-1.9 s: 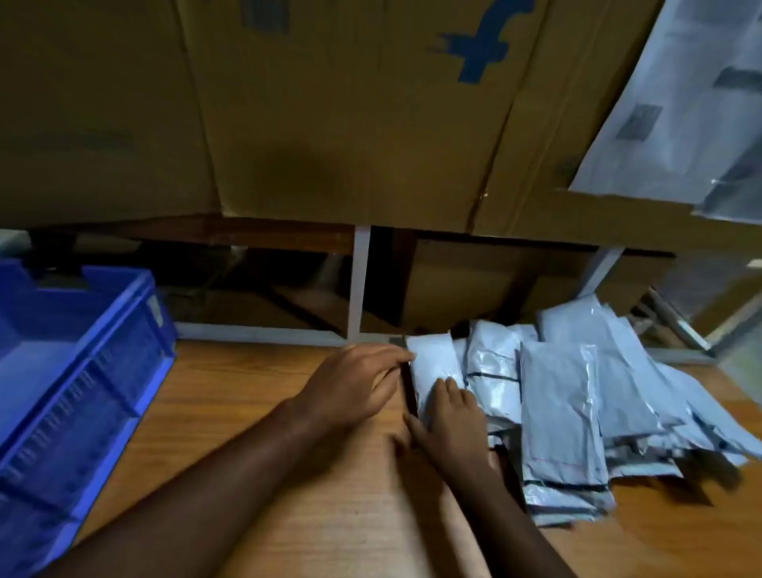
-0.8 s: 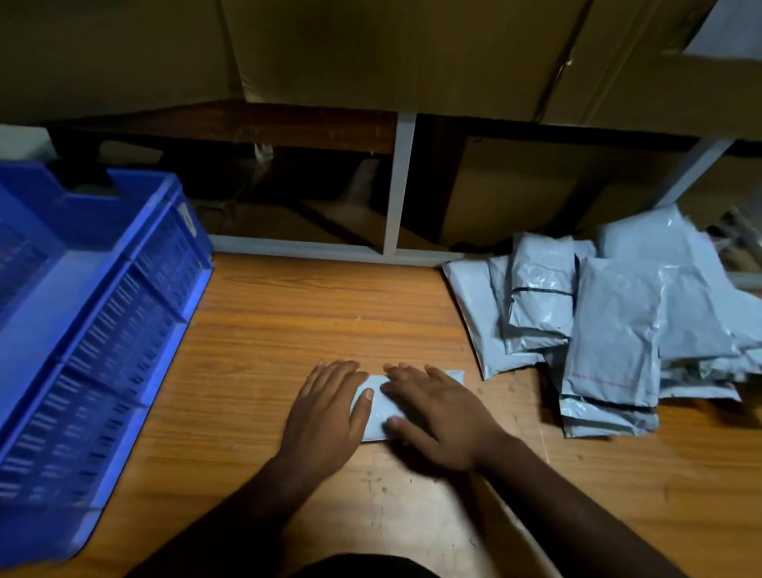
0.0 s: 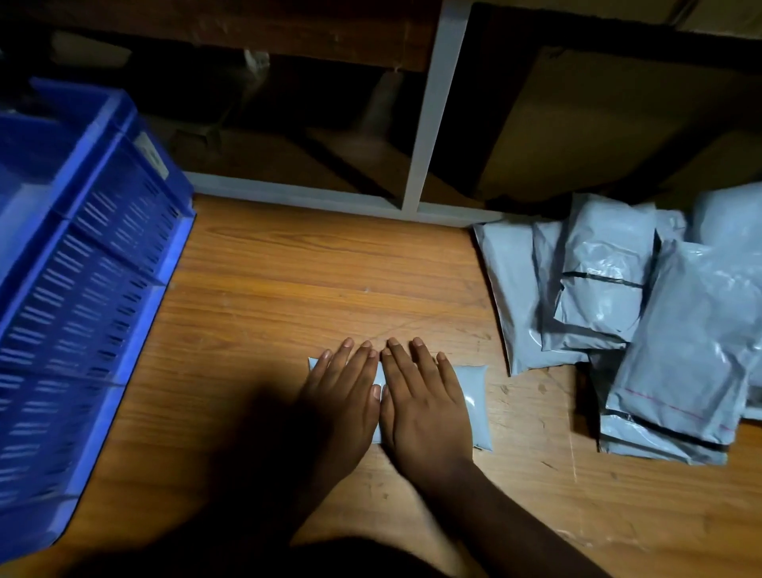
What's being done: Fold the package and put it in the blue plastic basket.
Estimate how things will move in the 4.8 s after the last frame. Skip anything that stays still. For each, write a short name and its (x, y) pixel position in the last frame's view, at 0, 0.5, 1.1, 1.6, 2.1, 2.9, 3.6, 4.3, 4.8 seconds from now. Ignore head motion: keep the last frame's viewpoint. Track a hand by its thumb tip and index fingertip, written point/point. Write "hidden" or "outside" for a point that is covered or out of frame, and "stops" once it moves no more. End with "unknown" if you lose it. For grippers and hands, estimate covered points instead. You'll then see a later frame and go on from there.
small grey plastic mailer package: (393, 406) (394, 406) (401, 406) (398, 405) (391, 407) (391, 406) (394, 409) (382, 407) (378, 399)
left hand: (370, 381)/(369, 351) (370, 385)/(371, 353) (402, 393)/(406, 358) (400, 393)/(406, 358) (354, 375)/(347, 340) (383, 401)/(389, 357) (378, 414)/(370, 354) (339, 444)/(332, 419) (359, 375)/(358, 343)
right hand: (386, 389)/(390, 352) (390, 390)/(395, 344) (421, 382)/(426, 347) (419, 383)/(422, 344) (435, 390)/(438, 354) (398, 387)/(406, 352) (429, 400)/(428, 361) (405, 430)/(423, 421) (375, 378)/(381, 339)

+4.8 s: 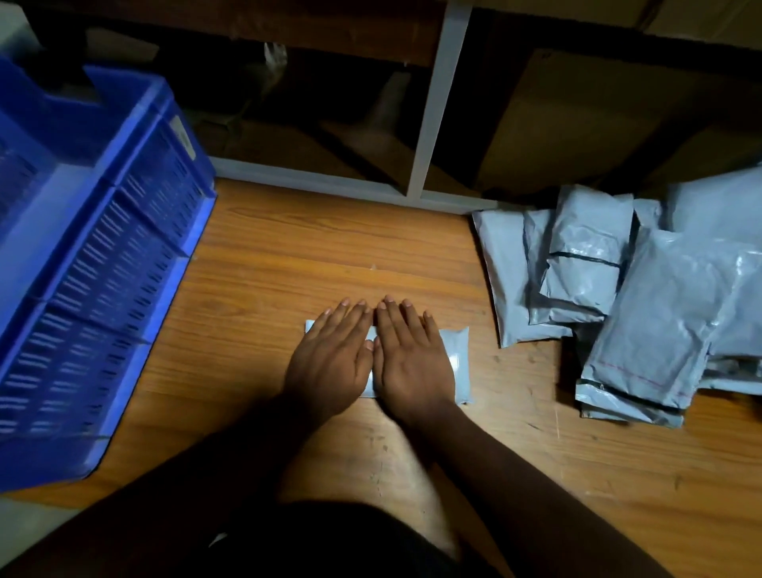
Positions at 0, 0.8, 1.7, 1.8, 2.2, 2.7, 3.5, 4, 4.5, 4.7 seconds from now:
small grey plastic mailer package: (381, 362) (388, 360) (375, 359) (376, 359) (381, 355) (378, 348) (97, 173) (37, 204) (47, 216) (49, 217)
left hand: (365, 339)/(364, 313) (383, 338)/(377, 307) (369, 339)/(367, 312) (366, 339)/(365, 312) (362, 353)/(341, 308) (367, 366)/(349, 323) outside outside outside outside
right hand: (379, 342)/(385, 309) (409, 339)/(414, 314) (382, 337)/(383, 312) (380, 341)/(384, 316) (425, 350)/(433, 319) (422, 361)/(426, 336) (87, 169)/(60, 109) outside outside outside/(8, 142)

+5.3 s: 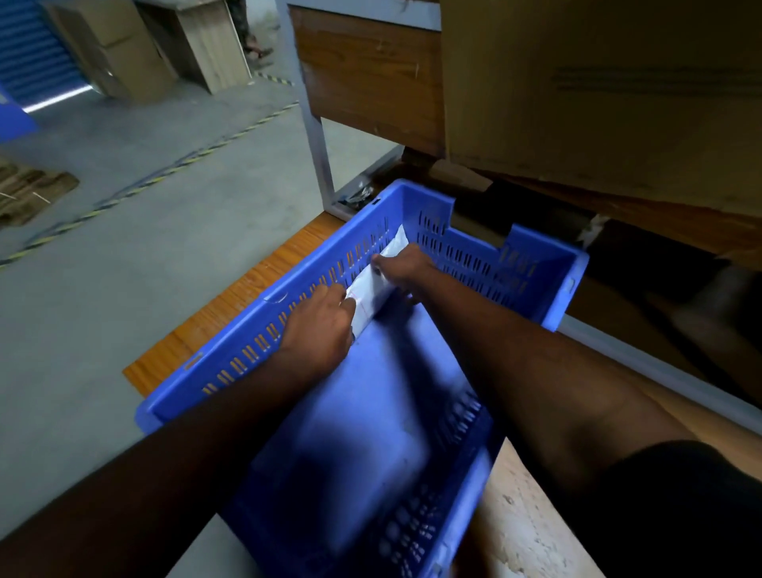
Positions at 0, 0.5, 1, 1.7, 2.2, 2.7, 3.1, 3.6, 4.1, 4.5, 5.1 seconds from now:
left hand: (342, 327)/(341, 316) (562, 374)/(574, 349) outside outside outside outside outside outside/(732, 566) outside outside outside
right hand: (368, 259)/(402, 257) (726, 373)/(692, 355) outside outside outside outside outside outside outside outside outside

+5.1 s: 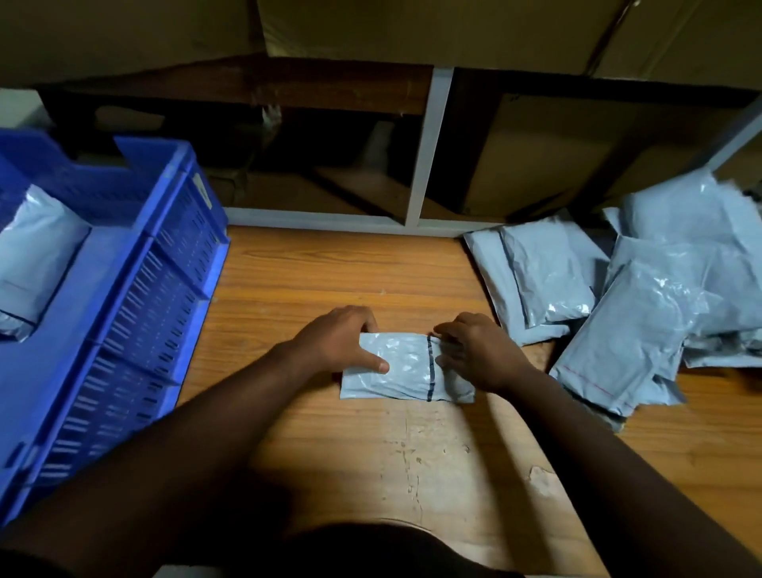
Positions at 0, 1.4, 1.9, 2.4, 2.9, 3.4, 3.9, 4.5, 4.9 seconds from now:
grey mailer package with black stripe: (405, 367) (396, 339) (403, 342) (400, 346) (395, 303) (388, 343) (393, 342) stops
left hand: (389, 368)/(375, 336) (386, 325)/(375, 305) (378, 336)/(361, 308) (385, 336)/(374, 316) (355, 316)/(361, 298) (360, 354)/(358, 334) (384, 339)/(379, 319) (387, 347)/(368, 306) (391, 352)/(363, 308)
right hand: (440, 360)/(438, 332) (399, 329)/(402, 299) (434, 349)/(446, 314) (434, 338)/(442, 304) (459, 302)/(454, 297) (427, 342)/(419, 333) (393, 337)/(392, 309) (417, 346)/(425, 308) (419, 349)/(430, 304)

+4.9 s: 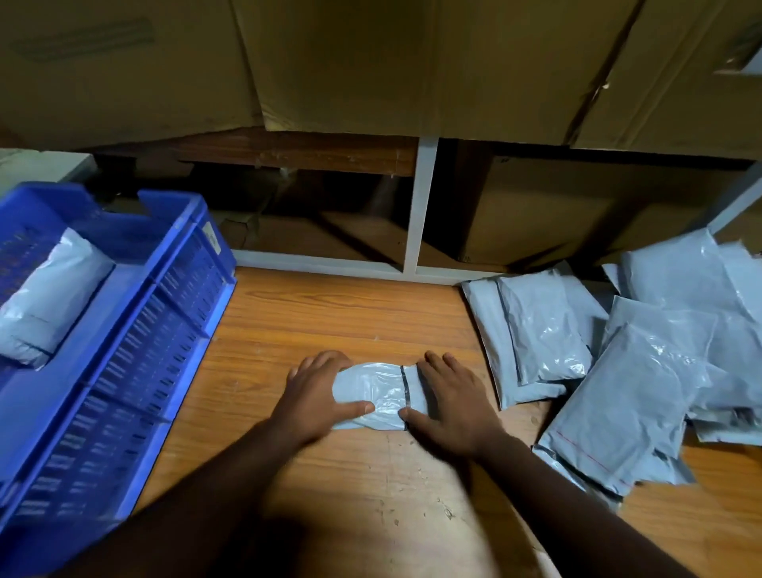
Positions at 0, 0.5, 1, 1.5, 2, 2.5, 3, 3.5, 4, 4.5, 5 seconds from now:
grey mailer package with black stripe: (381, 396) (318, 335) (95, 265) (99, 296) (111, 297) (94, 288) (77, 295) stops
glossy grey plastic mailer package: (544, 327) (544, 327) (544, 327) (544, 327) (544, 327) (544, 327) (544, 327) (543, 315) (444, 353) (382, 404) (376, 405)
left hand: (375, 405)/(353, 356) (268, 374)/(272, 349) outside (12, 325)/outside (9, 330)/(20, 312) outside/(13, 273) (303, 336)/(322, 313) (491, 364)/(503, 341) (424, 345)/(432, 320) (361, 392)/(358, 372) (365, 386)/(365, 362)
right hand: (403, 403)/(420, 355) (348, 329)/(348, 319) (59, 232)/(60, 211) (57, 271)/(93, 276) (56, 275)/(105, 268) (7, 231)/(15, 243) (347, 353)/(342, 343) (515, 341)/(551, 312) (451, 394)/(451, 334) (387, 388)/(377, 370) (388, 382)/(388, 361)

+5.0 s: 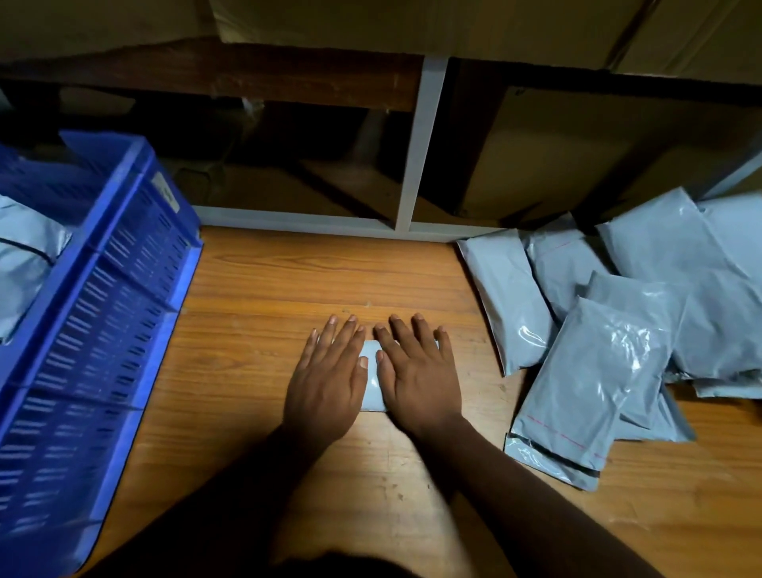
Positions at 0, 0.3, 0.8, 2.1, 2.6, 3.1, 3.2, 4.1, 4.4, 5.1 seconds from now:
glossy grey plastic mailer package: (373, 375) (371, 370) (378, 378) (382, 397) (373, 365) (369, 358) (370, 356) (378, 362) (377, 359) (386, 321)
left hand: (360, 358)/(359, 330) (362, 359)/(358, 330) (370, 357)/(365, 326) (369, 385)/(349, 357) (335, 397)/(341, 379) (368, 339)/(368, 314) (364, 344)/(364, 320) (364, 355)/(353, 325) (365, 356)/(353, 321) (350, 336)/(355, 321)
right hand: (386, 353)/(383, 328) (383, 352)/(382, 327) (379, 361)/(372, 332) (411, 366)/(430, 325) (431, 399)/(421, 378) (376, 339)/(383, 308) (377, 341)/(383, 310) (401, 351)/(413, 317) (400, 350)/(412, 315) (430, 327)/(426, 317)

